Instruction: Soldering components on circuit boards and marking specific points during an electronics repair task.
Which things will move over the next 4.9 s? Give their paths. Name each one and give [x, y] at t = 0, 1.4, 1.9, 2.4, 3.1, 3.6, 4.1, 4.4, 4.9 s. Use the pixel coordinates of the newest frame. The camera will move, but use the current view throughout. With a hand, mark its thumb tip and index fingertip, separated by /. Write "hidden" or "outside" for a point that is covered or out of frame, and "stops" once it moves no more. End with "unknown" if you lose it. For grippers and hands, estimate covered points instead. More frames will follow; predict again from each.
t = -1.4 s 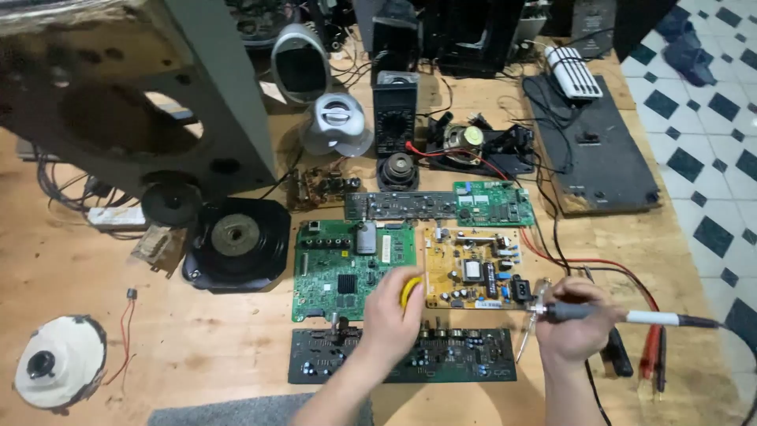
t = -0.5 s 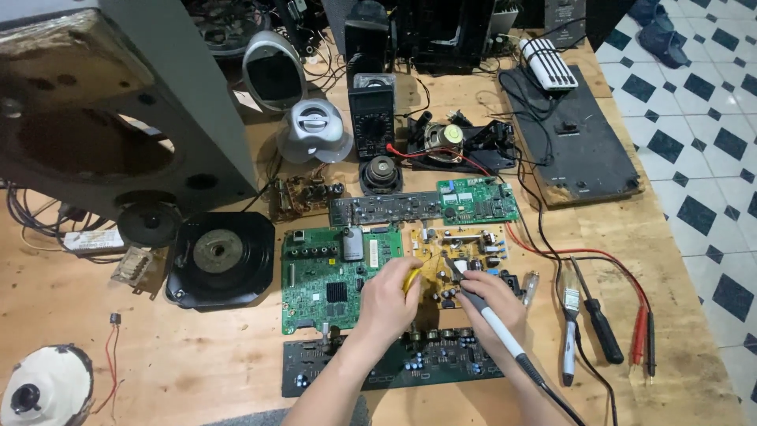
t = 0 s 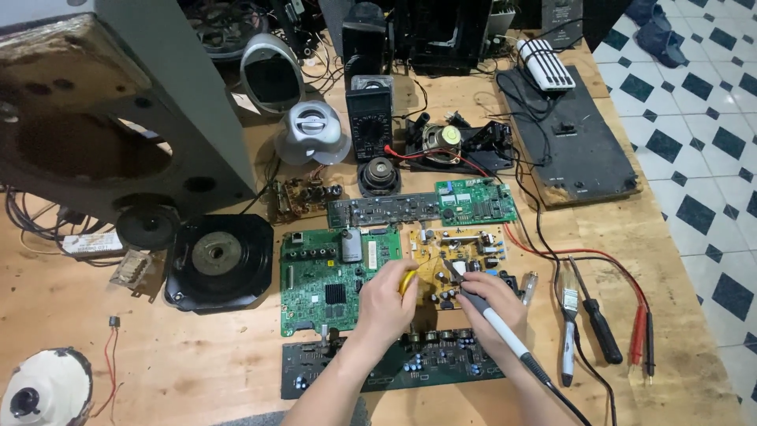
gray and white soldering iron: [488, 314] [540, 256] [541, 243] [534, 241] [541, 247] [540, 248] [535, 250] [531, 251] [538, 254]
yellow solder wire spool: [407, 282] [416, 269] [416, 269] [416, 270] [422, 274] [424, 272] [421, 272] [417, 271] [425, 272]
left hand: [413, 278]/[417, 265] [422, 266]/[425, 257] [422, 266]/[426, 259] [423, 266]/[427, 258] [429, 269]/[433, 260] [431, 268]/[433, 258] [428, 268]/[429, 259] [425, 265]/[427, 257] [432, 267]/[434, 259]
right hand: [457, 296]/[462, 286] [490, 257]/[498, 246] [490, 242]/[499, 239] [483, 240]/[494, 242] [491, 242]/[501, 241] [491, 244]/[501, 243] [483, 245]/[492, 242] [482, 245]/[490, 242] [489, 246]/[501, 246]

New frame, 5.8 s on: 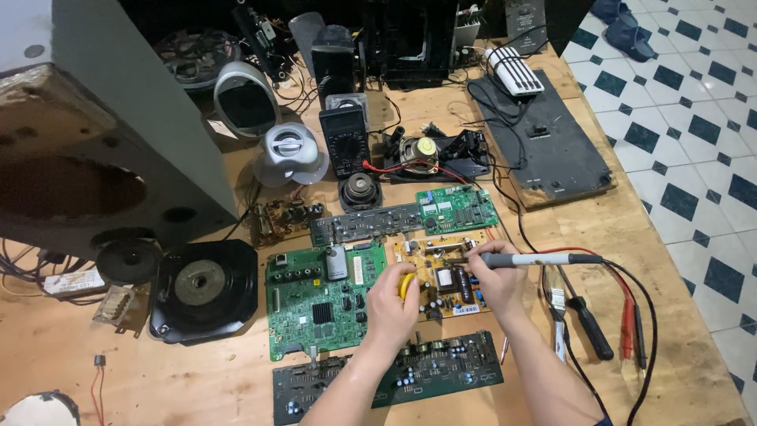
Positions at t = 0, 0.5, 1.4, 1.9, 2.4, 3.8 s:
gray and white soldering iron: [517, 259] [528, 260] [532, 261] [531, 252] [531, 250] [523, 259]
yellow solder wire spool: [407, 284] [415, 286] [419, 286] [411, 261] stops
left hand: [414, 279]/[415, 271] [420, 283]/[424, 273] [425, 283]/[428, 274] [423, 265]/[426, 257] [421, 263]/[425, 254] [421, 258]/[424, 249]
right hand: [468, 255]/[477, 254] [480, 254]/[490, 256] [487, 255]/[496, 256] [482, 251]/[493, 250] stops

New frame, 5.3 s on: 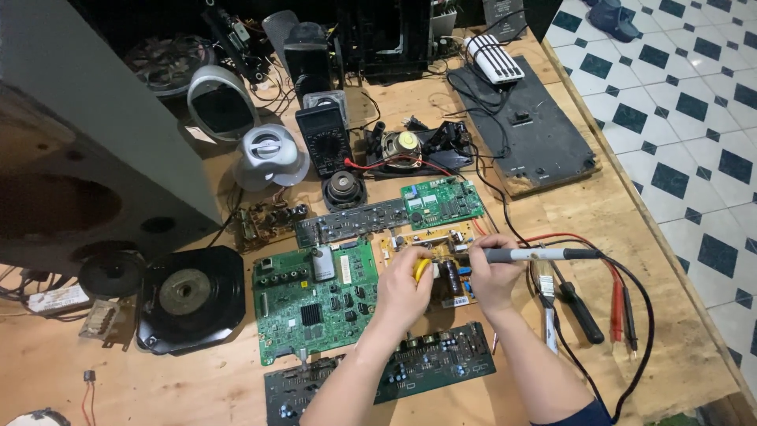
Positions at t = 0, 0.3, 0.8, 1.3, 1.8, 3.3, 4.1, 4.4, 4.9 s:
gray and white soldering iron: [515, 254] [508, 263] [493, 272] [489, 272] [531, 255] [493, 279] [493, 279] [489, 278] [486, 283]
yellow solder wire spool: [421, 269] [417, 266] [417, 267] [418, 266] [405, 262] [371, 301] stops
left hand: [430, 268]/[431, 258] [425, 263]/[426, 254] [426, 264]/[426, 254] [426, 262]/[427, 254] [415, 261]/[415, 252] [383, 295]/[386, 291] [383, 298]/[385, 293] [385, 298]/[387, 292] [380, 294]/[381, 289]
right hand: [474, 244]/[482, 248] [470, 246]/[478, 253] [460, 251]/[464, 255] [456, 250]/[459, 254] [485, 241]/[497, 242] [446, 268]/[455, 269] [446, 270]/[453, 273] [444, 270]/[450, 272] [437, 274]/[445, 275]

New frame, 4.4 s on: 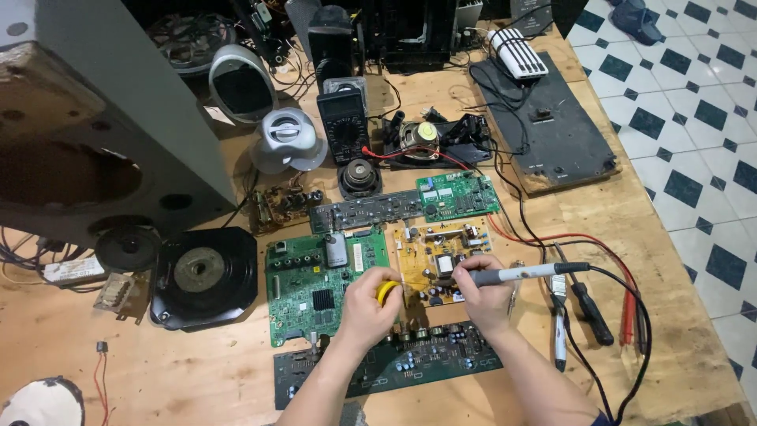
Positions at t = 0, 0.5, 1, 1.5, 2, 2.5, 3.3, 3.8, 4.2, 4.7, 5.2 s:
gray and white soldering iron: [503, 275] [499, 279] [496, 282] [494, 282] [480, 291] [497, 284] [506, 283] [491, 298] [493, 303] stops
yellow solder wire spool: [386, 291] [381, 289] [378, 289] [378, 290] [372, 287] [374, 289] [382, 291] [384, 291] [383, 300] [402, 329] [409, 336]
left hand: [397, 287]/[400, 282] [392, 284]/[393, 279] [390, 283]/[392, 279] [389, 286]/[392, 281] [382, 283]/[385, 276] [385, 286]/[389, 279] [394, 288]/[398, 283] [394, 289]/[397, 283] [398, 299]/[402, 295] [411, 320]/[417, 320] [411, 332]/[421, 334]
right hand: [457, 264]/[463, 266] [450, 267]/[458, 269] [446, 271]/[456, 271] [442, 274]/[451, 271] [425, 291]/[436, 282] [447, 275]/[456, 272] [459, 269]/[468, 270] [444, 285]/[452, 286] [445, 285]/[452, 288] [444, 291]/[448, 292] [443, 291]/[447, 292]

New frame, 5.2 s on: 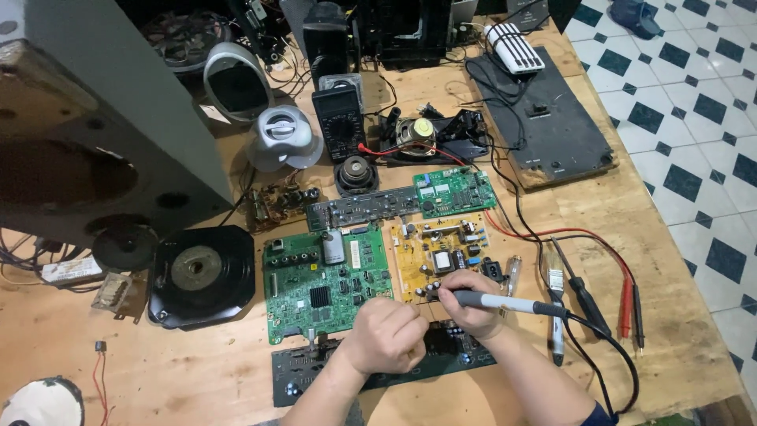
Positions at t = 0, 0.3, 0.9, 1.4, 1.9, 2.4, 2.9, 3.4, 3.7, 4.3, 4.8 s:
gray and white soldering iron: [487, 301] [486, 302] [485, 304] [502, 292] [505, 292] [494, 291] [496, 297] [499, 293] [498, 292] [520, 279] [509, 274]
yellow solder wire spool: [405, 333] [402, 335] [405, 334] [398, 313] [418, 321] [412, 319] [419, 323] [422, 327] [424, 326] [414, 313] [413, 305]
left hand: [407, 329]/[417, 331] [405, 325]/[413, 325] [409, 326]/[414, 323] [402, 307]/[411, 306] [422, 315]/[427, 310] [416, 310]/[422, 306] [426, 315]/[429, 312] [428, 317]/[433, 314] [429, 317]/[435, 312] [424, 305]/[426, 301] [418, 299]/[422, 293]
right hand: [440, 288]/[444, 289] [440, 289]/[442, 290] [441, 289]/[443, 290] [457, 281]/[459, 282] [464, 279]/[469, 279] [452, 278]/[455, 279] [456, 283]/[460, 283] [460, 281]/[464, 281] [459, 279]/[463, 281] [478, 266]/[483, 266] [465, 265]/[472, 264]

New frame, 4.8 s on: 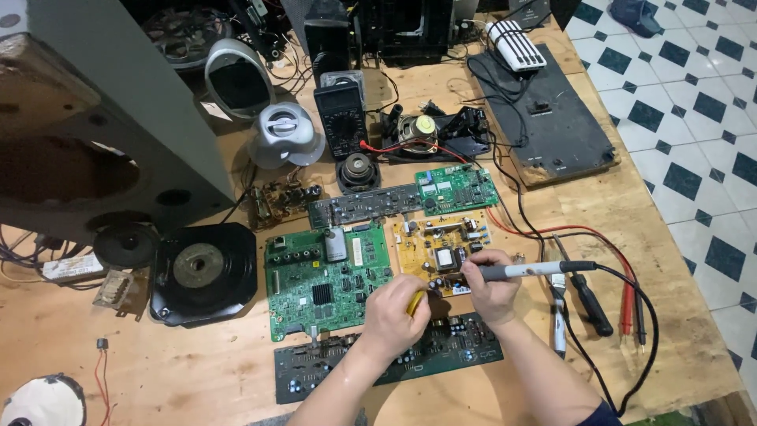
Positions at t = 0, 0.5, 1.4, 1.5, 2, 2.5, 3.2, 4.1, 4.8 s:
yellow solder wire spool: [415, 302] [423, 285] [425, 296] [431, 300] [428, 300] [418, 292] [414, 285] [426, 306] [434, 312]
left hand: [420, 295]/[425, 290] [431, 283]/[435, 276] [433, 291]/[441, 288] [440, 293]/[444, 290] [438, 295]/[441, 291] [429, 286]/[433, 282] [425, 280]/[428, 276] [439, 301]/[441, 300] [445, 306]/[451, 302]

